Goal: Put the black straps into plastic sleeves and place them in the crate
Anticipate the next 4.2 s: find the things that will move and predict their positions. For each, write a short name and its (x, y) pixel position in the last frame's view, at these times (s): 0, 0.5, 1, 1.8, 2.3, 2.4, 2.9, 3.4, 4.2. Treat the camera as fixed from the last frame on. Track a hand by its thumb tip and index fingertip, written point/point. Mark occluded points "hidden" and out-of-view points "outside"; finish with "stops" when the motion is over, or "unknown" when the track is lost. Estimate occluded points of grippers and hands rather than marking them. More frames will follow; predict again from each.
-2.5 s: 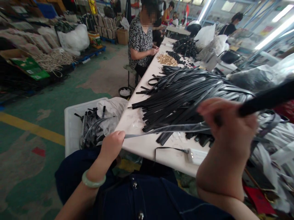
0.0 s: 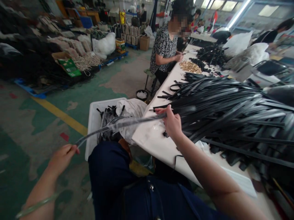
clear plastic sleeve: hidden hidden hidden hidden hidden (93, 120) (137, 152) (168, 149) (163, 147)

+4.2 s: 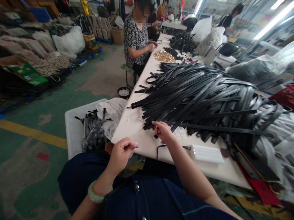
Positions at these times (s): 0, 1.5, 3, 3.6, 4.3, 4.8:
black strap: (177, 112) (166, 121) (163, 141) (168, 132) (161, 163) (157, 161)
clear plastic sleeve: (135, 147) (143, 147) (155, 145) (159, 133) (161, 165) (157, 162)
left hand: (137, 144)/(137, 150) (146, 149)/(143, 153) (157, 144)/(155, 147) (129, 145)/(128, 149) (132, 152)/(131, 150) (139, 156)/(140, 138)
right hand: (152, 121)/(157, 128) (153, 132)/(146, 130) (164, 137)/(150, 131) (202, 111)/(188, 124) (146, 145)/(142, 146) (153, 139)/(148, 138)

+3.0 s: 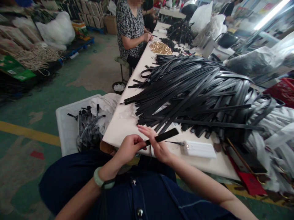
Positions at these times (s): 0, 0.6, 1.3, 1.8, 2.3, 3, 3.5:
black strap: (154, 140) (159, 131) (151, 163) (146, 161) (150, 154) (111, 153) (71, 147)
clear plastic sleeve: (146, 144) (149, 132) (151, 165) (146, 163) (150, 155) (111, 153) (71, 147)
left hand: (148, 143)/(146, 146) (120, 144)/(119, 148) (123, 152)/(122, 150) (128, 157)/(130, 137) (125, 150)/(130, 150) (79, 169)/(86, 168) (52, 197)/(57, 204)
right hand: (154, 136)/(141, 130) (193, 109)/(179, 122) (135, 145)/(131, 146) (143, 138)/(139, 138) (152, 125)/(147, 125) (119, 142)/(125, 139) (68, 111)/(74, 117)

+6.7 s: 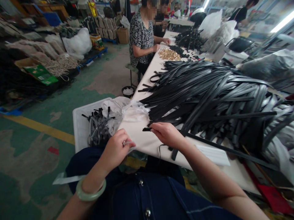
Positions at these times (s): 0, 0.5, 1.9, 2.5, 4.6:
black strap: (177, 122) (173, 133) (143, 147) (138, 143) (164, 134)
clear plastic sleeve: (76, 178) (138, 152) (133, 152) (89, 160) (160, 135)
left hand: (133, 143)/(130, 147) (144, 153)/(137, 153) (133, 152)/(134, 155) (131, 147)/(133, 150) (123, 147)/(123, 151)
right hand: (152, 130)/(150, 131) (148, 150)/(152, 150) (145, 150)/(148, 149) (142, 146)/(144, 145) (189, 116)/(176, 113)

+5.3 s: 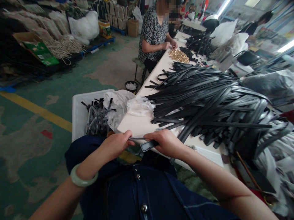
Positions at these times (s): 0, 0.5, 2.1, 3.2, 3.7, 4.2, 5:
black strap: (145, 144) (139, 134) hidden hidden hidden hidden hidden
clear plastic sleeve: (140, 141) (136, 134) hidden hidden hidden hidden hidden
clear plastic sleeve: hidden hidden hidden hidden (140, 133) (144, 145) (140, 137)
left hand: (131, 141)/(130, 141) (122, 140)/(123, 141) (91, 130)/(87, 136) unknown
right hand: (154, 145)/(146, 143) (154, 138)/(147, 137) (155, 115)/(155, 111) (141, 121)/(140, 111) (147, 137)/(143, 122) (149, 135)/(153, 139) (163, 126)/(158, 126)

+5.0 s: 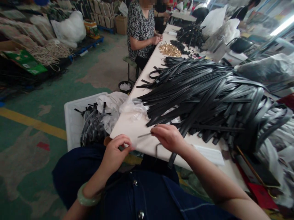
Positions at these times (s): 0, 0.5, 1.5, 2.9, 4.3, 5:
black strap: (172, 126) (167, 134) (143, 150) (151, 140) (171, 127) (136, 156)
clear plastic sleeve: (131, 147) (126, 150) (107, 155) (146, 142) (169, 127) (133, 156)
left hand: (135, 147)/(131, 149) (133, 148)/(131, 152) (134, 147)/(137, 150) (147, 137)/(147, 140) (124, 151)/(123, 157) (130, 154)/(130, 150)
right hand: (155, 132)/(151, 132) (154, 144)/(150, 144) (148, 150)/(150, 149) (157, 139)/(157, 140) unknown

